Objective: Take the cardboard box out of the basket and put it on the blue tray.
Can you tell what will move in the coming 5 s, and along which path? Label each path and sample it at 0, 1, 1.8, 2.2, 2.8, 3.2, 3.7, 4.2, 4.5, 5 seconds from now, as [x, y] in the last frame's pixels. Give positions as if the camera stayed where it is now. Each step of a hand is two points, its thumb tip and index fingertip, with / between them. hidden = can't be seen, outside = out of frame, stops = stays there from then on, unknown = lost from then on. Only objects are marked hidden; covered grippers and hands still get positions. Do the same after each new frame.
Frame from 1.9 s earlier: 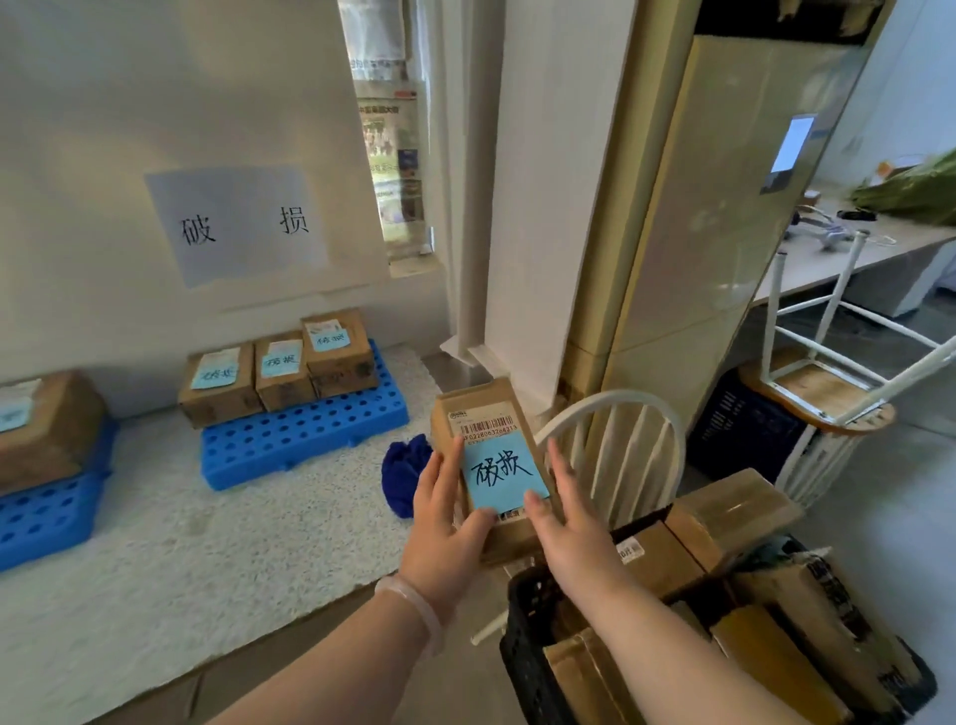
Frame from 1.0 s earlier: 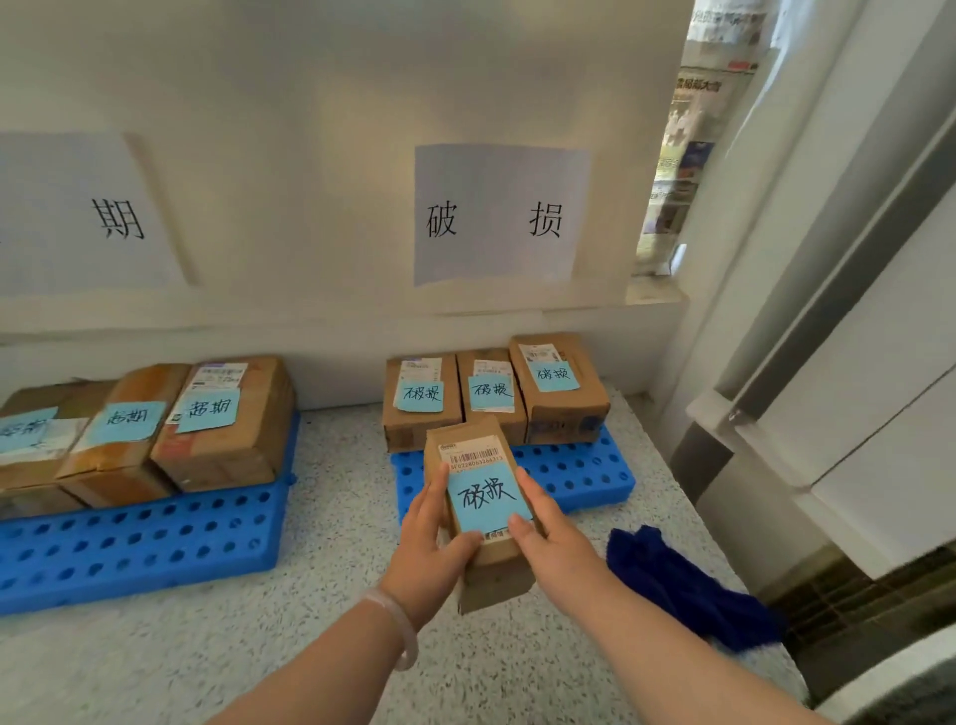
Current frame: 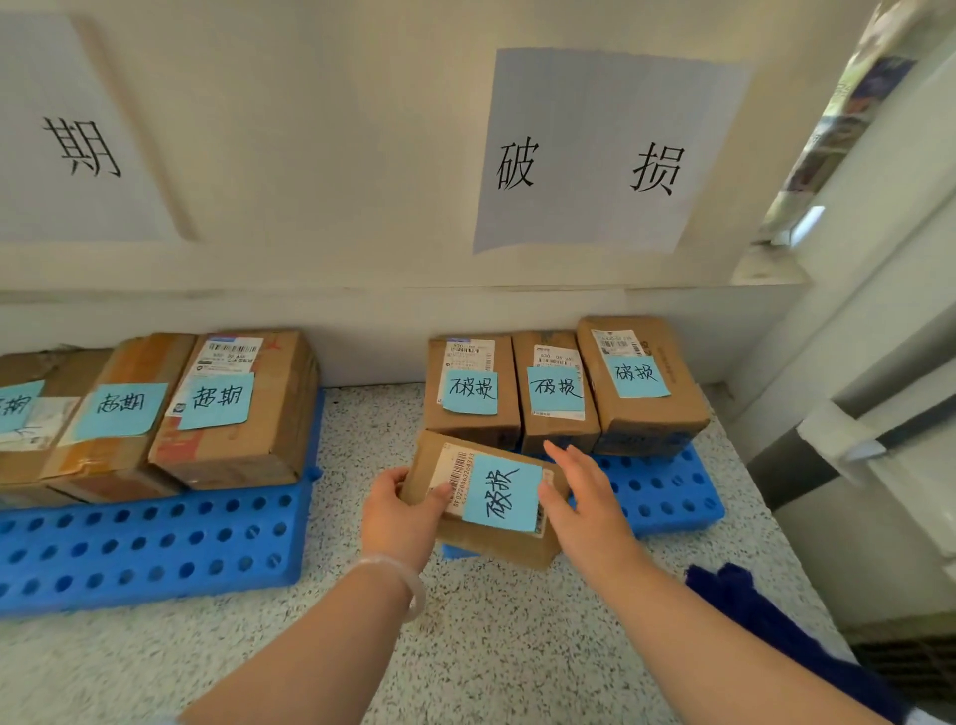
small cardboard box with blue note and barcode label: [485, 498] [481, 472] stops
left hand: [446, 481]/[417, 467] [488, 534]/[485, 472] [663, 613]/[650, 512] outside outside outside outside outside outside outside
right hand: [538, 479]/[541, 436] [524, 553]/[524, 461] [628, 651]/[651, 546] outside outside outside outside outside outside outside

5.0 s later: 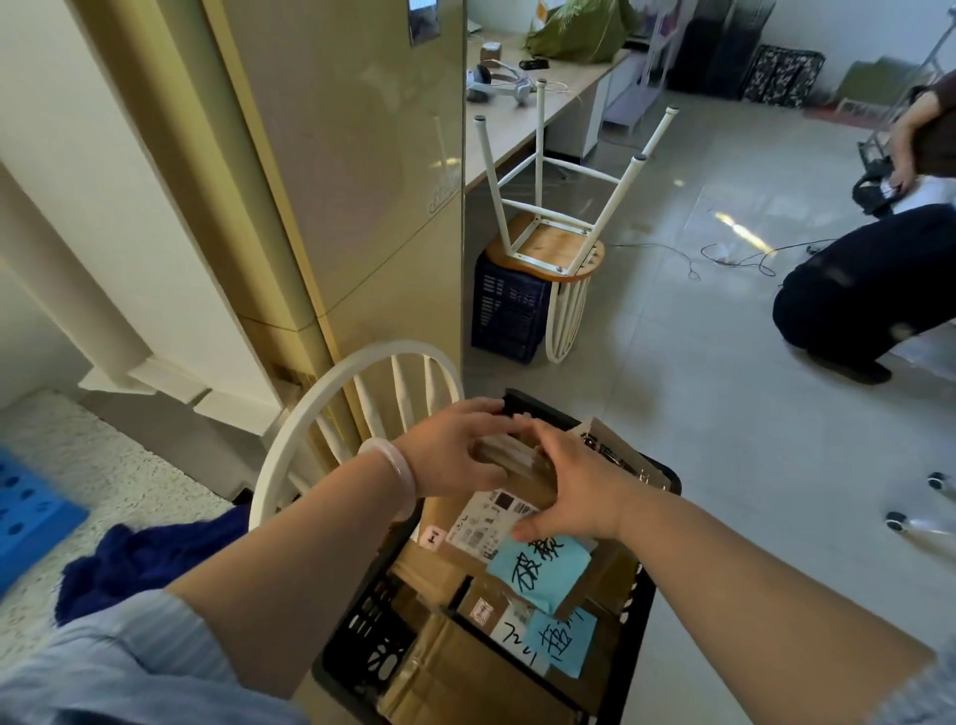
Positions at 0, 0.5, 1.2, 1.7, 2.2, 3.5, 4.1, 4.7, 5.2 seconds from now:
cardboard box with blue note and QR label: [523, 523] [471, 469] outside outside outside outside stops
left hand: [506, 470]/[530, 416] [461, 531]/[410, 431] outside outside outside outside [277, 558]/[286, 465] [573, 513]/[565, 453] [601, 471]/[591, 427]
right hand: [510, 544]/[513, 416] [460, 452]/[509, 428] outside outside outside outside [280, 555]/[306, 465] [602, 516]/[640, 476] [639, 486]/[672, 469]

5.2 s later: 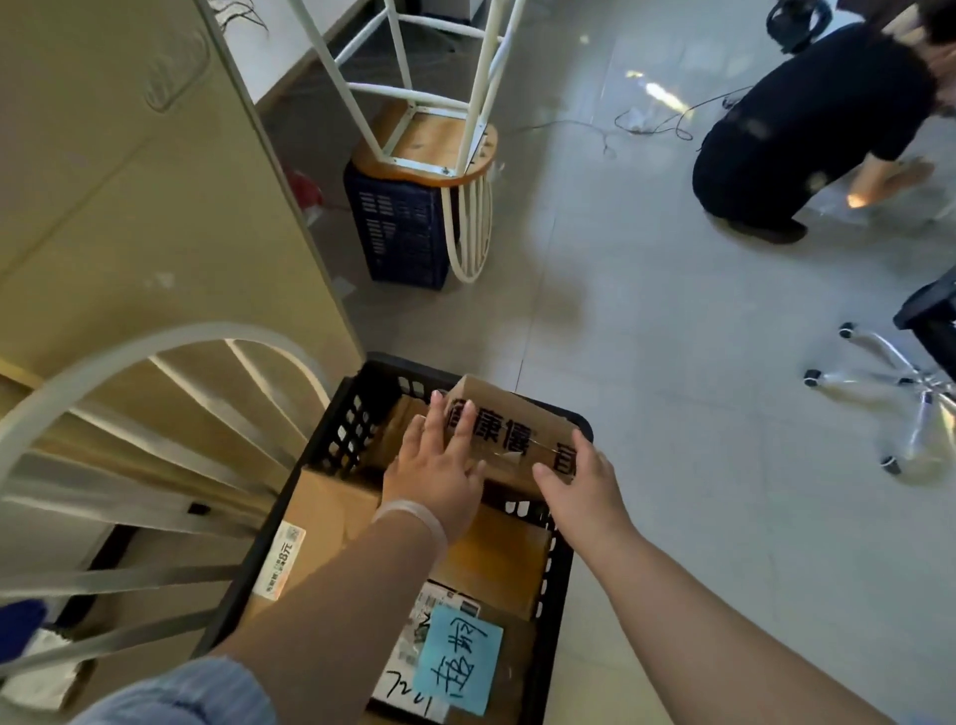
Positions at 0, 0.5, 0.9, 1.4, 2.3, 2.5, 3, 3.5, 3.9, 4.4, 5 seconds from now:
cardboard box with black printed characters: [511, 437] [488, 454] [432, 465] [381, 475] outside outside outside outside outside outside outside
left hand: [484, 452]/[466, 395] [446, 448]/[408, 392] [364, 462]/[314, 455] [236, 512]/[191, 437] outside outside unknown
right hand: [536, 458]/[577, 422] [549, 441]/[577, 428] [518, 447]/[528, 448] [455, 462]/[505, 426] outside outside unknown

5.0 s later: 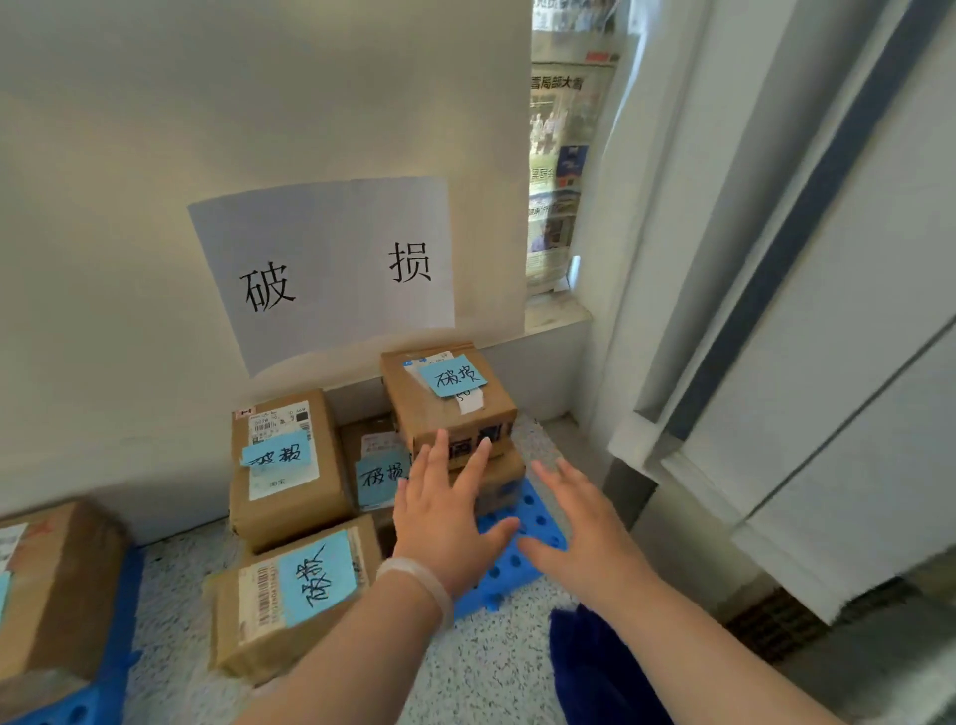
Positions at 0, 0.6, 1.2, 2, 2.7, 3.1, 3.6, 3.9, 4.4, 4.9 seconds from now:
left hand: [518, 509]/[484, 429] outside outside outside outside outside outside outside outside outside
right hand: [515, 533]/[533, 453] outside outside outside outside outside unknown

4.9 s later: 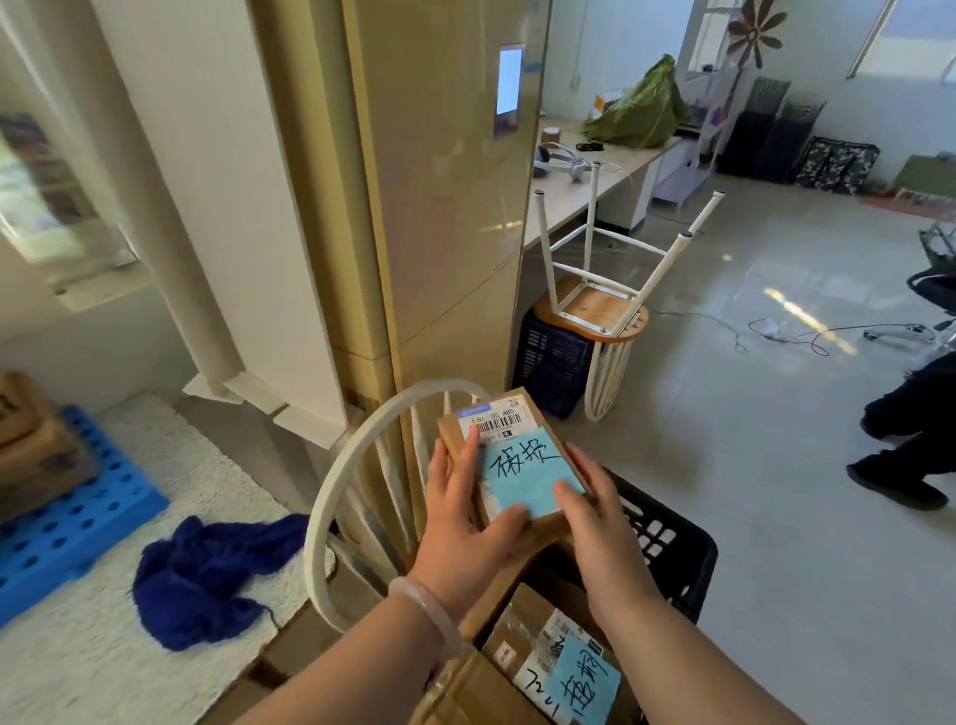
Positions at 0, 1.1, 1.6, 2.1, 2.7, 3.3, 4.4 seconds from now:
cardboard box with yellow tape: [511, 468] outside outside outside outside stops
left hand: [533, 502]/[484, 427] outside outside outside outside [416, 586]/[430, 502] [539, 639]/[533, 581]
right hand: [554, 477]/[564, 446] outside outside outside outside [401, 605]/[451, 526] [584, 661]/[644, 645]

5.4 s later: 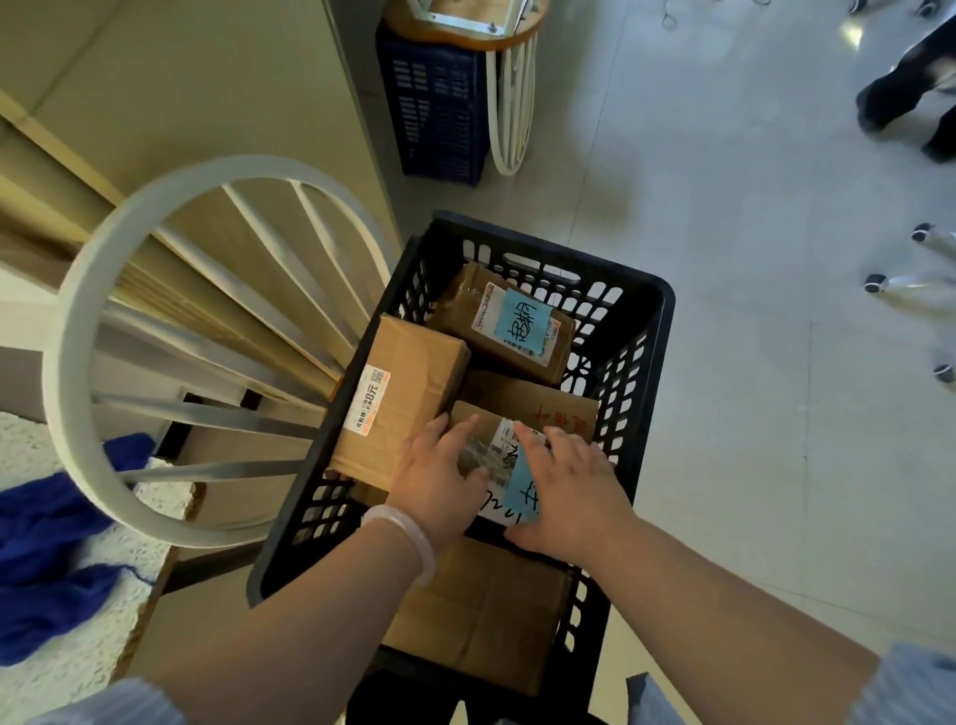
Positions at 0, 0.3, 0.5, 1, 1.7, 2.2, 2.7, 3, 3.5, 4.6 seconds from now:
cardboard box with clear tape and handwritten label: [505, 471] [514, 456] [521, 454] [493, 389] hidden hidden hidden hidden hidden hidden
left hand: [479, 463]/[473, 406] [460, 425]/[423, 359] [481, 418]/[382, 358] [465, 318]/[359, 224] outside unknown
right hand: [502, 524]/[519, 413] [507, 511]/[539, 381] [510, 501]/[573, 351] [499, 412]/[582, 262] outside unknown

